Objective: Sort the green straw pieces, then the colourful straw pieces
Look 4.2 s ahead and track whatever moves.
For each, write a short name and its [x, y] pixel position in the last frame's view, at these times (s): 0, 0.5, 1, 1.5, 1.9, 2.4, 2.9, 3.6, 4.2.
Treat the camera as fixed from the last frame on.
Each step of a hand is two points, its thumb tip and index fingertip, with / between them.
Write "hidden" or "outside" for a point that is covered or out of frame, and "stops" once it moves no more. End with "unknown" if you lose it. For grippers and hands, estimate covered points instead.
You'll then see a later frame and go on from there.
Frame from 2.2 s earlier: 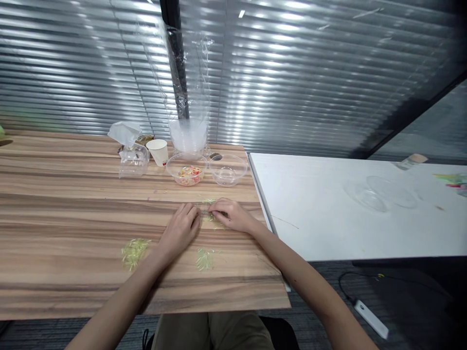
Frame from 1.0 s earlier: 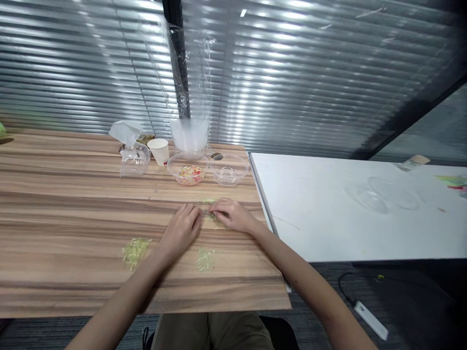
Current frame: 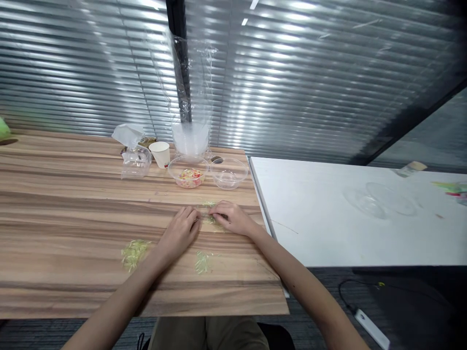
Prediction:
left hand: [199, 219]/[200, 224] [197, 222]/[199, 227] [190, 225]/[191, 232] [179, 234]/[177, 240] [169, 238]/[168, 240] [166, 233]/[163, 235] [161, 241]/[163, 233] [205, 284]/[222, 254] [203, 286]/[223, 262]

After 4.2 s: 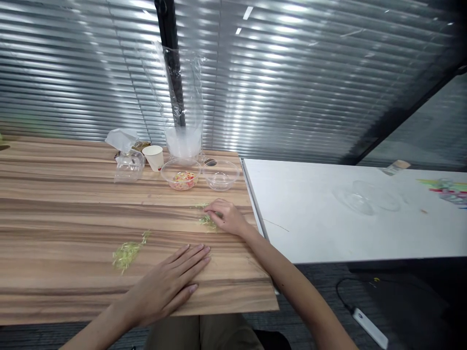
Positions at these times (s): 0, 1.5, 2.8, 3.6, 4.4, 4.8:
left hand: [195, 287]/[214, 261] [214, 257]/[207, 258] [204, 253]/[207, 258] [205, 257]/[215, 254] [191, 280]/[211, 259] [177, 283]/[196, 259]

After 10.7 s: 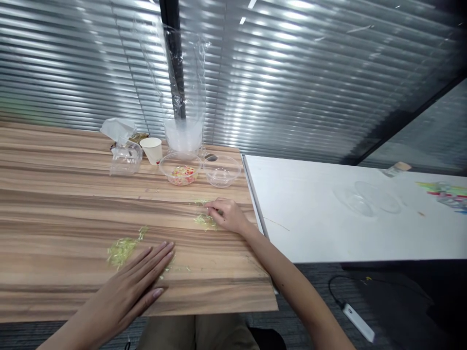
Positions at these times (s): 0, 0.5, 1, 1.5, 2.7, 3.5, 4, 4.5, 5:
pile of light green straw pieces: [164, 272] [167, 268] hidden hidden [170, 258] [182, 253] [181, 248] [180, 254] [180, 254]
left hand: [162, 292]/[174, 256] [167, 277]/[181, 248] [162, 281]/[181, 261] [168, 278]/[186, 250] [149, 308]/[168, 264] [168, 296]/[183, 255] [169, 298]/[187, 259] [145, 318]/[165, 275] [143, 317]/[163, 280]
right hand: [211, 209]/[203, 210] [210, 208]/[202, 208] [210, 208]/[203, 208] [213, 205]/[207, 204] [211, 213]/[202, 213] [212, 210]/[205, 210] [211, 211]/[204, 211] [212, 211]/[205, 210] [209, 293]/[193, 274]

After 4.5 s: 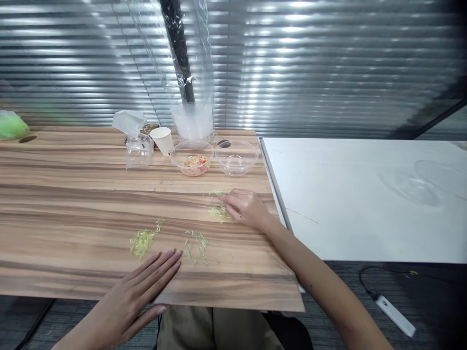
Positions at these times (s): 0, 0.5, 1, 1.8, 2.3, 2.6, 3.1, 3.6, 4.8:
pile of light green straw pieces: [196, 246] [196, 246] [197, 246] [200, 247] [198, 246] [195, 251] [203, 251] stops
left hand: [167, 304]/[182, 267] [165, 303]/[180, 272] [178, 306]/[195, 272] [176, 309]/[193, 271] [173, 310]/[185, 262] [179, 279]/[183, 238] [199, 275]/[203, 239] [210, 238]/[213, 210] [215, 237]/[220, 211]
right hand: [227, 202]/[219, 201] [226, 287]/[210, 266] [222, 296]/[201, 265] [228, 306]/[208, 271] [221, 289]/[204, 258] [206, 267]/[195, 235] [225, 275]/[212, 244] [235, 247]/[226, 225] [243, 240]/[235, 234]

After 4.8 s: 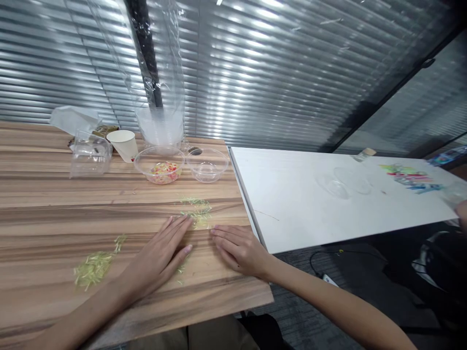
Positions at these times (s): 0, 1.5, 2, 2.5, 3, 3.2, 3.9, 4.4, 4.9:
bunch of yellow-green straw pieces: [201, 222] [203, 222] [200, 225] [196, 232] [182, 234] [168, 239] [113, 256] [103, 266] hidden
left hand: [189, 248]/[193, 219] [193, 229]/[204, 213] [190, 232]/[203, 215] [191, 235]/[202, 221] [179, 235]/[196, 223] [157, 240]/[181, 231] [126, 223]/[143, 210] [130, 218]/[142, 204] [158, 210]/[163, 212]
right hand: [218, 246]/[209, 241] [217, 239]/[209, 232] [209, 243]/[204, 242] [199, 238]/[194, 233] [184, 237]/[178, 237] [172, 240]/[165, 240] [118, 260]/[111, 259] [117, 296]/[117, 302] [216, 248]/[204, 241]

